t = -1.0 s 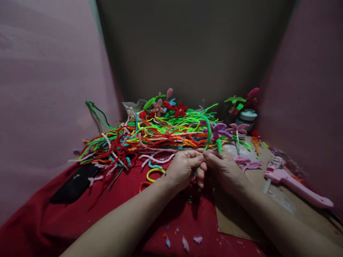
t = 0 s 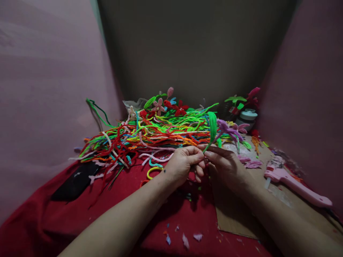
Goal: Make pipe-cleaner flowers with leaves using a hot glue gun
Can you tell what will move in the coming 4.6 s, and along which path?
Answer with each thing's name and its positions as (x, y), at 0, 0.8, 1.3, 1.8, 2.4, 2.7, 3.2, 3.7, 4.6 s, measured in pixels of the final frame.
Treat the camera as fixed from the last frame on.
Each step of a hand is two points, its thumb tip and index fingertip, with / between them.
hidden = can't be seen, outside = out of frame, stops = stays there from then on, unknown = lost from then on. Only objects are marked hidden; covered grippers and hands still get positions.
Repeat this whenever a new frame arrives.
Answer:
purple pipe-cleaner flower with green leaf: (217, 133) (225, 134) (219, 133) (222, 133) (214, 128) (205, 138) (222, 145) stops
yellow tape roll with white core: hidden hidden hidden hidden (214, 159) (213, 167) (217, 166) (217, 168) hidden
scissors with red and yellow handles: (155, 176) (155, 176) (155, 176) (155, 176) (155, 176) (155, 176) (155, 176) (167, 192) (182, 200)
left hand: (208, 154)/(203, 160) (209, 158)/(209, 159) (206, 154)/(204, 159) (207, 154)/(208, 162) (200, 150)/(200, 154) (196, 155)/(198, 158) (173, 175)/(174, 174) (164, 193)/(169, 189) (184, 201)/(183, 201)

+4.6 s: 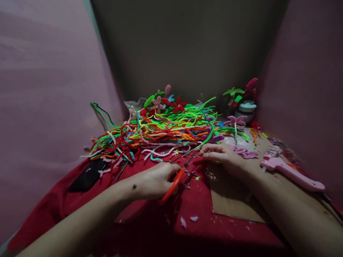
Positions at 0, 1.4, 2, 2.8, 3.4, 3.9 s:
yellow tape roll with white core: hidden hidden hidden (216, 162) (209, 162) (209, 158)
scissors with red and yellow handles: (174, 184) (180, 178) (180, 180) (177, 188) stops
left hand: (179, 187)/(179, 188) (184, 179)/(182, 182) (180, 182)/(179, 184) (202, 160)/(201, 152) (200, 160)/(199, 162) (206, 158)/(202, 167)
right hand: (203, 156)/(201, 157) (205, 158)/(206, 159) (206, 156)/(204, 157) (207, 161)/(200, 161) (204, 165)/(197, 163) (202, 159)/(201, 152)

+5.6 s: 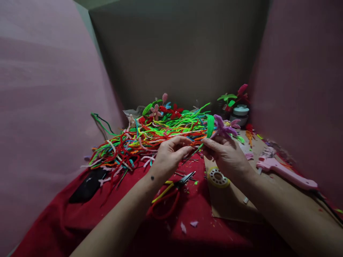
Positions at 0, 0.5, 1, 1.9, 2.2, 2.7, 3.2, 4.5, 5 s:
purple pipe-cleaner flower with green leaf: (214, 131) (207, 141) (206, 144) (208, 140) (208, 140) (207, 142) (206, 143) (202, 148) (202, 147)
left hand: (194, 147)/(196, 147) (199, 158)/(202, 163) (198, 161)/(197, 151) (193, 160)/(195, 163) (197, 161)/(199, 162) (199, 159)/(196, 168) (203, 160)/(199, 162) (191, 162)/(200, 153) (193, 161)/(194, 156)
right hand: (202, 138)/(204, 146) (199, 150)/(205, 154) (196, 155)/(198, 159) (201, 152)/(198, 152) (201, 152)/(199, 152) (198, 154)/(202, 160) (197, 156)/(200, 159) (197, 162)/(197, 166) (196, 163)/(201, 171)

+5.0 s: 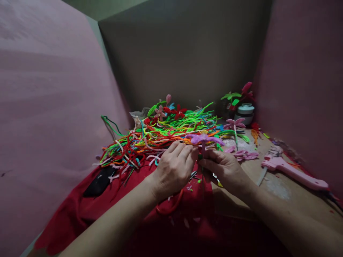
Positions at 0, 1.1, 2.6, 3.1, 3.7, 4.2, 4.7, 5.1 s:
purple pipe-cleaner flower with green leaf: (203, 146) (209, 138) hidden hidden (249, 123) stops
left hand: (194, 159)/(196, 154) (196, 162)/(198, 165) (199, 162)/(202, 168) (191, 154)/(196, 157) (191, 152)/(192, 157) (183, 147)/(182, 150) (185, 159)/(184, 161) (186, 152)/(185, 158)
right hand: (197, 160)/(202, 169) (204, 147)/(203, 151) unknown

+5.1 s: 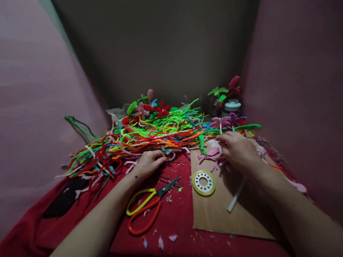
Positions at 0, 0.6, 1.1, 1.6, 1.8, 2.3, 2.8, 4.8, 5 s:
pink pipe-cleaner petal: (212, 152) (220, 151) (218, 150) (207, 144) (188, 158) (185, 163) (183, 160) (157, 155) (159, 156)
pink hot glue gun: (279, 173) (279, 173) (279, 173) (279, 173) (279, 173) (279, 173) (279, 173) (198, 164) (198, 164)
left hand: (168, 158)/(167, 163) (171, 163)/(171, 167) (172, 162)/(173, 166) (176, 157)/(178, 157) (189, 162)/(191, 161) (192, 168)/(192, 176) (188, 168)/(186, 175) (169, 158)/(165, 166) (170, 159)/(166, 167)
right hand: (218, 144)/(212, 143) (226, 142)/(220, 141) (230, 135)/(220, 132) (221, 140)/(214, 140) (195, 153)/(193, 148) (188, 158)/(186, 163) (195, 157)/(190, 153) (190, 167)/(188, 168) (188, 170)/(185, 156)

